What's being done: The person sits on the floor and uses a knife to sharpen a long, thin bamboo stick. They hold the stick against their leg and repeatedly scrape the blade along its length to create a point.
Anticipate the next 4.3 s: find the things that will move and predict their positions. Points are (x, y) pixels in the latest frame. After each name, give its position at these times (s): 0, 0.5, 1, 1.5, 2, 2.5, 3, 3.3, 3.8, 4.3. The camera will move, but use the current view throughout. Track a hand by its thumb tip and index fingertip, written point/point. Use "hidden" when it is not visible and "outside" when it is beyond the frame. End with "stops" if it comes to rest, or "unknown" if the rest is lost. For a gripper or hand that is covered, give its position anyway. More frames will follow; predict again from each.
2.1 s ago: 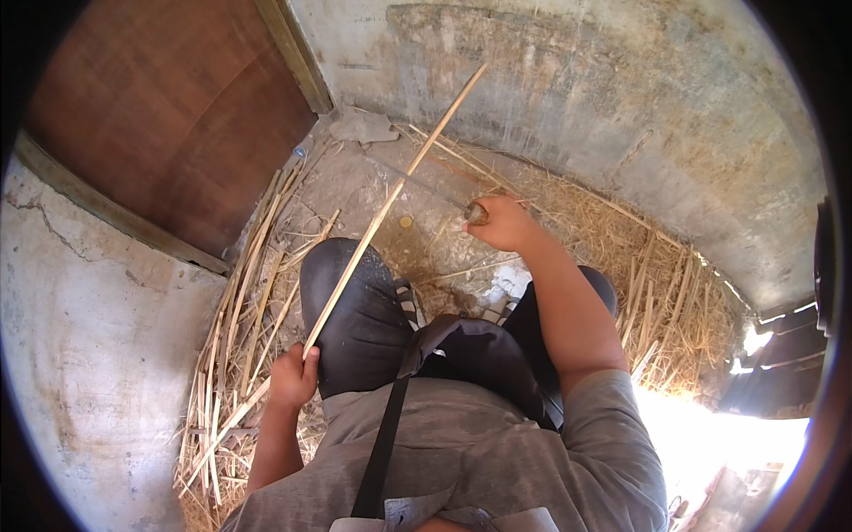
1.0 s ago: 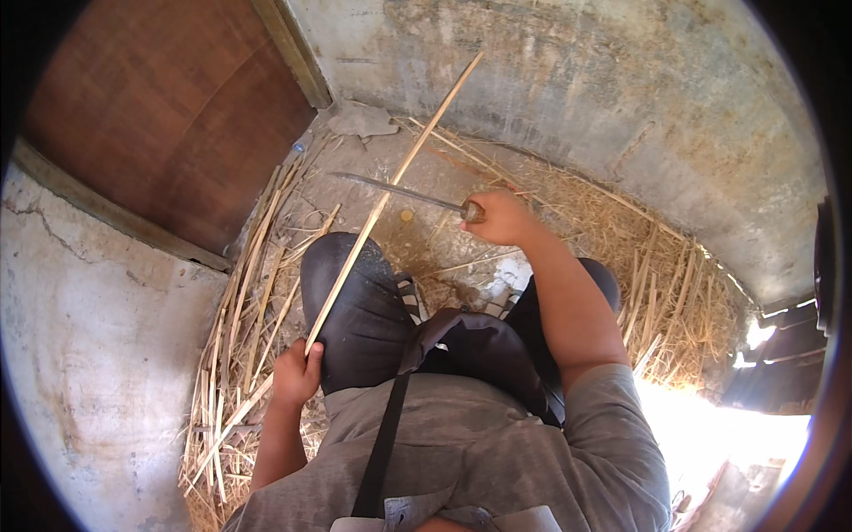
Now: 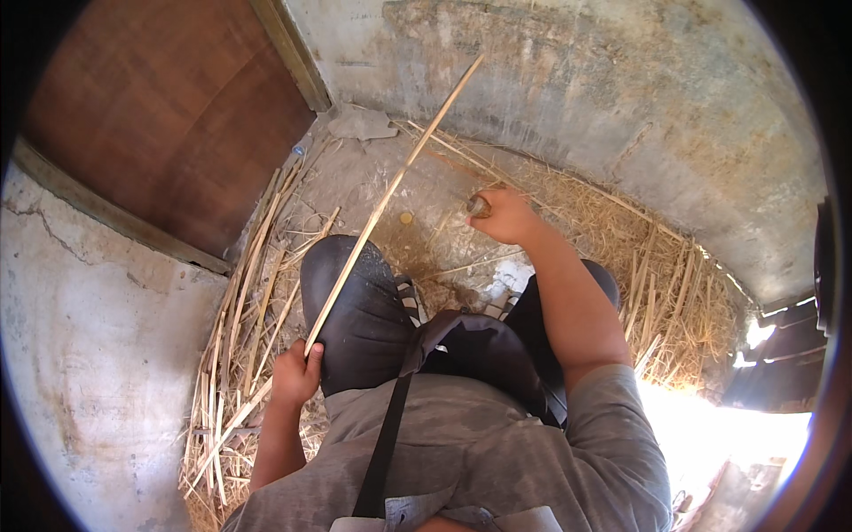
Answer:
long knife with wooden handle: (437, 184) (443, 185) (398, 227) (410, 218) (401, 228) (433, 187) (419, 201) (420, 188) (435, 179) (399, 224)
right hand: (470, 223)/(476, 207) (475, 218)/(482, 203) (452, 247)/(459, 232) (462, 238)/(469, 222) (457, 243)/(459, 227) (464, 227)/(469, 209) (467, 227)/(473, 212) (463, 230)/(466, 213) (476, 218)/(481, 202) (455, 243)/(457, 225)

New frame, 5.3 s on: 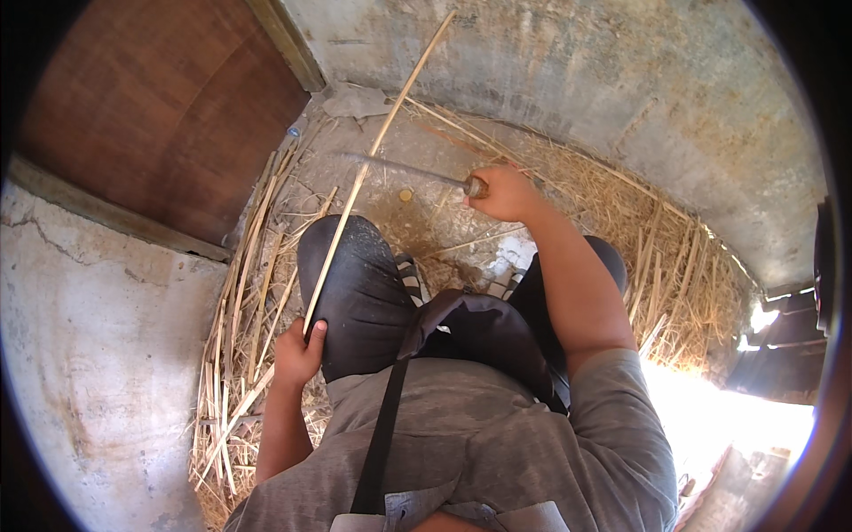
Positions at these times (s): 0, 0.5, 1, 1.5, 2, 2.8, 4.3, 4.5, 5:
long knife with wooden handle: (419, 173) (409, 182) (433, 174) (444, 156) (455, 148) (453, 153) (432, 165) (394, 213) (428, 171)
right hand: (468, 203)/(472, 187) (461, 214)/(461, 197) (475, 204)/(480, 191) (480, 192)/(484, 175) (481, 189)/(493, 178) (480, 191)/(492, 177) (469, 203)/(478, 188) (451, 230)/(457, 212) (465, 209)/(472, 192)

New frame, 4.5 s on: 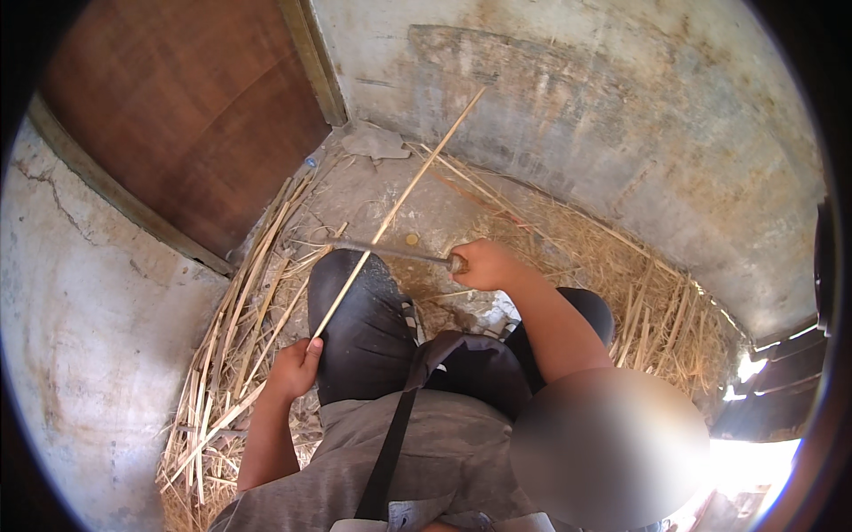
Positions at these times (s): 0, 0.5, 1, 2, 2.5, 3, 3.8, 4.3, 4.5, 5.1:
long knife with wooden handle: (403, 254) (439, 218) (421, 235) (438, 215) (404, 252) (391, 264) (390, 265) (432, 217) (393, 262) (439, 212)
right hand: (455, 275)/(461, 260) (470, 257)/(477, 242) (467, 262)/(473, 249) (476, 254)/(480, 241) (458, 271)/(461, 258) (450, 280)/(452, 263) (450, 276)/(452, 263) (467, 256)/(473, 243) (449, 279)/(452, 265) (473, 252)/(480, 240)

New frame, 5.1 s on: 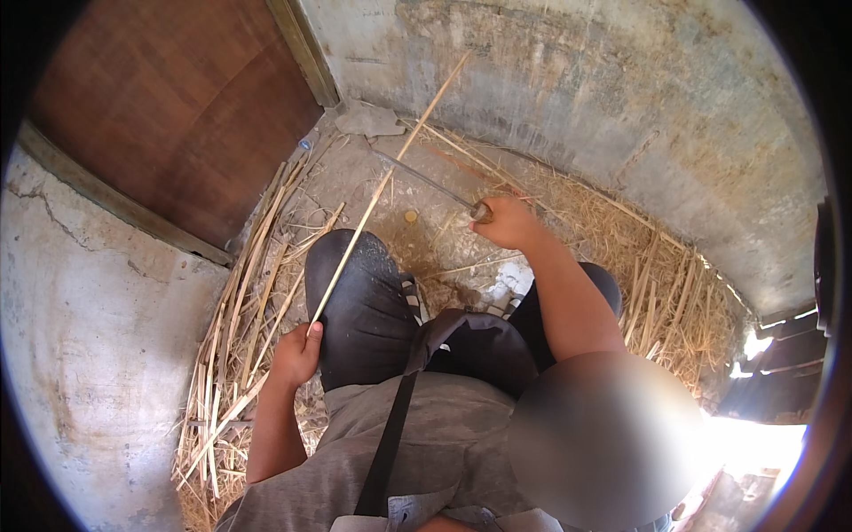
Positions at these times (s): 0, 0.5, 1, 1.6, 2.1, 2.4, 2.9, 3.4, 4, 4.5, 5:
long knife with wooden handle: (437, 186) (412, 219) (422, 194) (416, 202) (413, 203) (422, 201) (426, 198) (411, 221) (413, 223) (405, 234) (454, 176)
right hand: (473, 226)/(481, 214) (464, 238)/(470, 226) (461, 235)/(468, 221) (463, 236)/(469, 222) (463, 238)/(468, 223) (471, 232)/(475, 218) (473, 233)/(475, 222) (461, 238)/(462, 225) (458, 243)/(463, 228) (456, 252)/(460, 236) (479, 220)/(490, 207)

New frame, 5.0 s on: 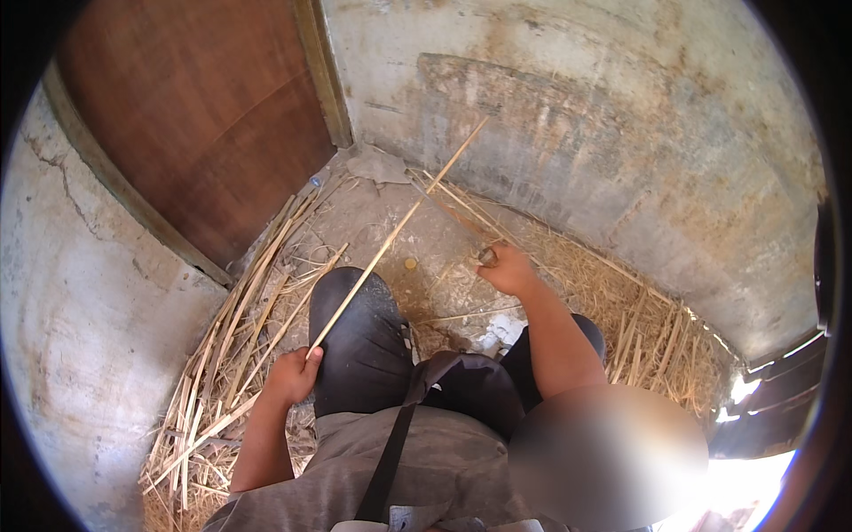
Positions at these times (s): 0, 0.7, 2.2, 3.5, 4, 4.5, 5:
long knife with wooden handle: (457, 229) (465, 226) (441, 245) (422, 253) (412, 264) stops
right hand: (477, 271)/(487, 260) (483, 266)/(494, 259) (473, 278)/(480, 268) (460, 287)/(468, 275) (459, 289)/(467, 280) (465, 285)/(472, 276) (461, 290)/(466, 280)

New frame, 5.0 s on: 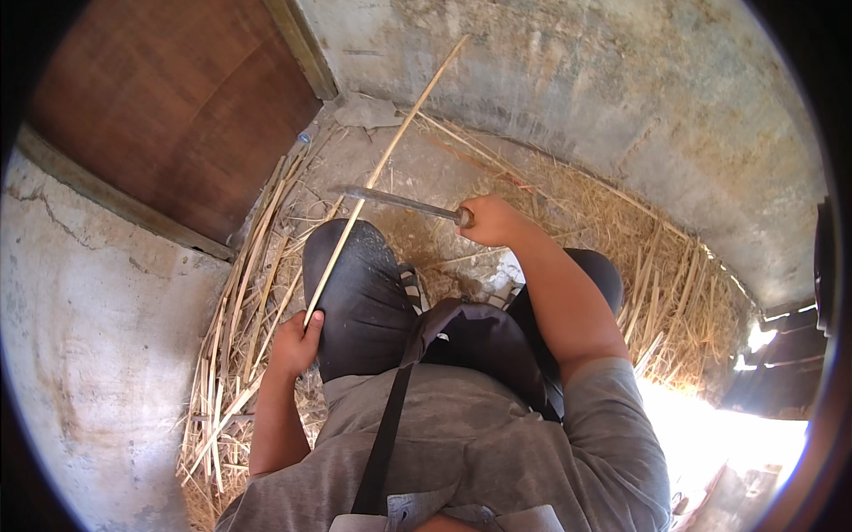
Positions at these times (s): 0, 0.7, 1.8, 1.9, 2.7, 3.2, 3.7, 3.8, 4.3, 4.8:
long knife with wooden handle: (409, 203) (424, 198) (408, 202) (399, 212) (428, 168) (435, 169) (423, 196) (456, 180) (415, 204) (403, 218)
right hand: (461, 229)/(467, 218) (467, 224)/(472, 211) (458, 231)/(463, 216) (454, 236)/(457, 221) (464, 217)/(472, 203) (473, 212)/(484, 198) (468, 225)/(479, 210) (477, 214)/(489, 201) (463, 229)/(472, 215) (457, 241)/(462, 224)

